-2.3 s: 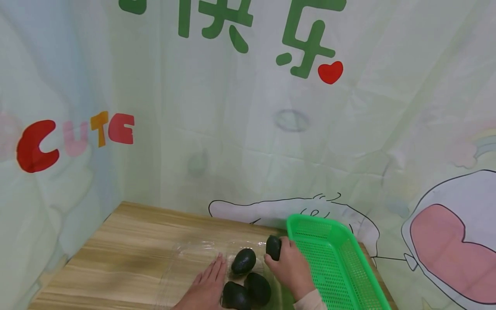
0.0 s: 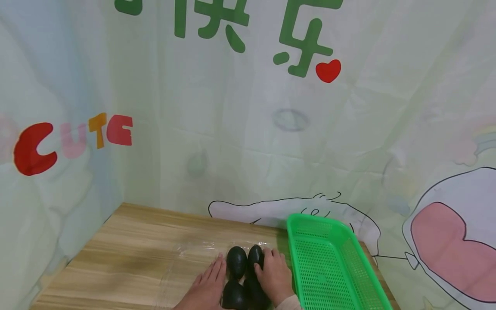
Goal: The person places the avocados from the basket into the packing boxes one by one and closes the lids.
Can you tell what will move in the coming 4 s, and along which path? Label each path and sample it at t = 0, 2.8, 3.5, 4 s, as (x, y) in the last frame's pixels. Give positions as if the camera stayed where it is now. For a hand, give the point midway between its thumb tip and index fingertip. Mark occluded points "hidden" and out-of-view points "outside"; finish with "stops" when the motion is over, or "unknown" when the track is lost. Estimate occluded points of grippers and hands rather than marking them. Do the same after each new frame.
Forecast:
dark green avocado: (256, 258) (267, 299) stops
clear plastic clamshell box: (221, 277) (219, 273) (230, 267) hidden
left hand: (224, 282) (190, 295) (189, 250) unknown
right hand: (249, 255) (246, 248) (257, 285) unknown

